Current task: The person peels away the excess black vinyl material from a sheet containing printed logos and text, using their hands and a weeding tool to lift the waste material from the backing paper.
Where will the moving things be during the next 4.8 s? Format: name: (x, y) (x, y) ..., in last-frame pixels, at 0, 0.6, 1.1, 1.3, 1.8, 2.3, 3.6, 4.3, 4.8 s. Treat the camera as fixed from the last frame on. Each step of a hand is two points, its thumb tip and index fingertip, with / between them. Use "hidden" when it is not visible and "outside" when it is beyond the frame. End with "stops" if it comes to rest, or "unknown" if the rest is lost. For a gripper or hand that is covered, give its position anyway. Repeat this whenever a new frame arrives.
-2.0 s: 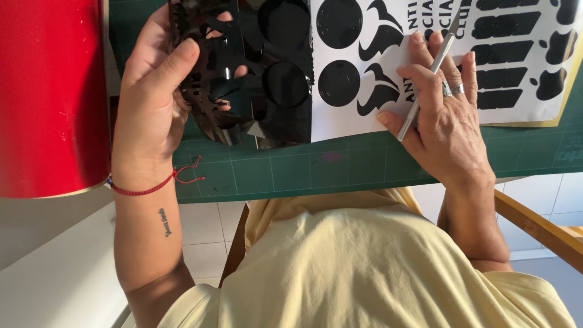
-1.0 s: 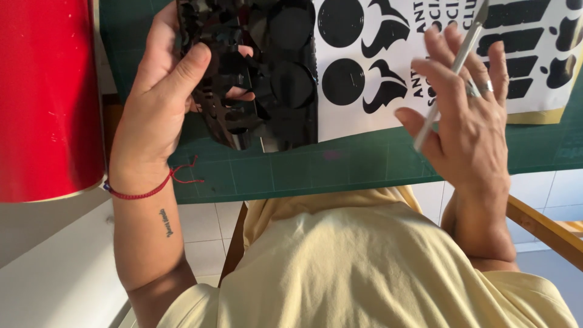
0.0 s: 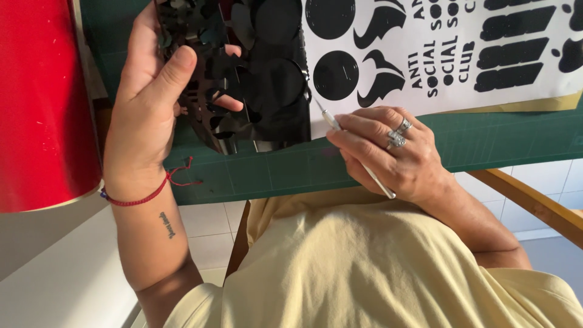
glossy black waste vinyl: (239, 73) (237, 74) (235, 78) (236, 78) (238, 79) (228, 74) (236, 89) (266, 63) (266, 58)
silver craft knife: (353, 148) (355, 147) (369, 179) (353, 174) (366, 177) (379, 168) (373, 161) (370, 167) (343, 161)
left hand: (190, 46)/outside (188, 47)/outside (182, 49)/(182, 3) (181, 51)/(186, 3) (190, 62)/(187, 4) (179, 48)/outside (182, 56)/(205, 12) (247, 48)/(259, 20) (273, 87)/(239, 15)
right hand: (350, 135)/(333, 132) (354, 137)/(335, 133) (345, 176)/(348, 164) (329, 181)/(329, 164) (341, 190)/(342, 160) (348, 178)/(361, 165) (345, 162)/(350, 154) (344, 189)/(346, 150) (329, 160)/(323, 147)

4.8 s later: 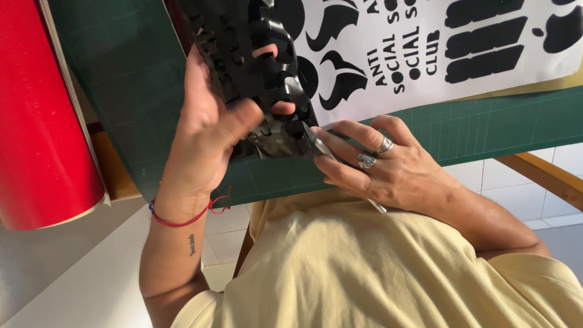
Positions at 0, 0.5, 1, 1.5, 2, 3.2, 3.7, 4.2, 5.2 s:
glossy black waste vinyl: (251, 73) (246, 79) (236, 81) (236, 82) (232, 84) (227, 86) (224, 84) (226, 84) (235, 84)
silver craft knife: (342, 167) (354, 179) (361, 185) (350, 176) (347, 175) (345, 173) (350, 171) (349, 178) (365, 168)
left hand: (255, 105)/(222, 30) (254, 111)/(209, 38) (242, 111)/(196, 36) (236, 115)/(193, 41) (233, 117)/(186, 43) (226, 119)/(178, 45) (220, 118)/(174, 44) (221, 120)/(177, 43) (224, 113)/(181, 33)
right hand: (327, 166)/(319, 154) (331, 180)/(333, 172) (330, 193)/(325, 166) (334, 174)/(324, 165) (333, 172)/(320, 159) (333, 168)/(321, 157) (336, 166)/(324, 152) (324, 169)/(329, 163) (345, 156)/(339, 139)

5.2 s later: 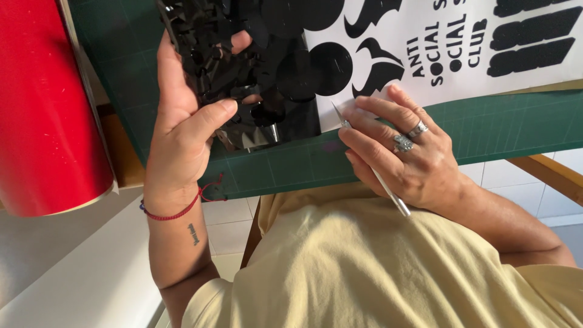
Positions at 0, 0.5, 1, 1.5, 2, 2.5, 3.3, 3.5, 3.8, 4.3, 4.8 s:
glossy black waste vinyl: (241, 71) (239, 71) (233, 69) (235, 64) (241, 66) (243, 65) (246, 62) (253, 61) (251, 65) (256, 63) (254, 59)
silver craft knife: (370, 161) (365, 171) (360, 171) (369, 166) (372, 166) (370, 172) (377, 173) (381, 171) (390, 174) (360, 175) (364, 179)
left hand: (230, 101)/(189, 16) (225, 101)/(181, 18) (220, 102)/(177, 15) (221, 101)/(176, 11) (226, 99)/(172, 13) (223, 93)/(175, 21) (249, 117)/(239, 66) (257, 113)/(246, 61) (266, 119)/(256, 70) (268, 116)/(266, 68) (289, 130)/(278, 91)
right hand: (350, 149)/(345, 132) (344, 149)/(333, 143) (349, 156)/(328, 143) (364, 152)/(337, 139) (366, 159)/(345, 140) (366, 157)/(340, 145) (373, 157)/(347, 145) (375, 161)/(352, 144) (387, 160)/(363, 152) (335, 201)/(338, 162) (341, 205)/(341, 161)

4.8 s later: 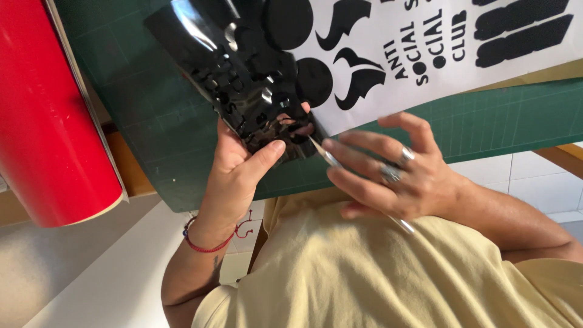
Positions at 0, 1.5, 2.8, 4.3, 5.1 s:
glossy black waste vinyl: (239, 77) (243, 81) (237, 82) (229, 87) (227, 89)
silver craft knife: (360, 185) (377, 177) (372, 184) (367, 166) (370, 184)
left hand: (282, 142)/(267, 105) (260, 142)/(256, 104) (257, 141)/(255, 103) (256, 140)/(254, 116) (251, 135)/(258, 118)
right hand: (339, 214)/(335, 168) (360, 161)/(355, 163) (352, 174)/(350, 170) (342, 166)/(347, 153) (358, 170)/(342, 163)

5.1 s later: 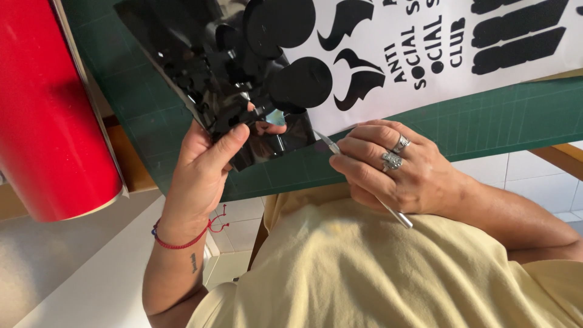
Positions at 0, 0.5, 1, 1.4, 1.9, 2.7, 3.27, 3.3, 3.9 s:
glossy black waste vinyl: (220, 77) (219, 75) (225, 80) (237, 77) (250, 79) (238, 74) (222, 70) (221, 70) (224, 75)
left hand: (245, 126)/(252, 109) (240, 124)/(246, 99) (247, 129)/(253, 105) (255, 130)/(261, 105) (262, 131)/(271, 105) (257, 130)/(266, 104) (217, 121)/(208, 87) (215, 120)/(205, 87) (216, 131)/(192, 90)
right hand: (351, 165)/(336, 157) (347, 165)/(334, 156) (356, 168)/(337, 161) stops

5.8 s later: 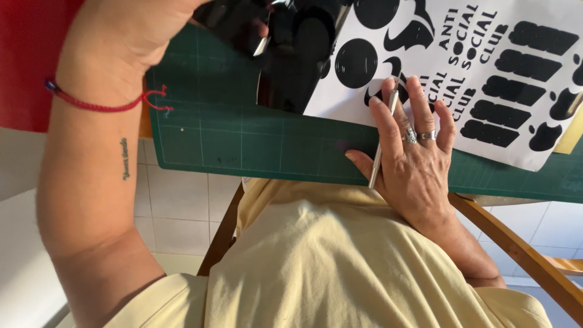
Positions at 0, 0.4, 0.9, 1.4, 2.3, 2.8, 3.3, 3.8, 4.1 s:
glossy black waste vinyl: (287, 46) (285, 28) (280, 20) (284, 19) (290, 18) (288, 25) (279, 19) stops
silver craft knife: (384, 132) (387, 132) (389, 135) (392, 135) (395, 138) (402, 106) (392, 63) stops
white backing sheet with black logos: (437, 71) (453, 69) (457, 70) (455, 71) (458, 79) stops
left hand: (247, 2)/outside (265, 18)/outside (244, 23)/(236, 3) (252, 38)/(259, 5) outside outside outside outside outside
right hand: (345, 148)/(375, 104) (348, 144)/(376, 101) (353, 142)/(381, 105) (357, 141)/(385, 103) (361, 137)/(388, 107) (365, 105)/(390, 63) (348, 85)/(377, 29) stops

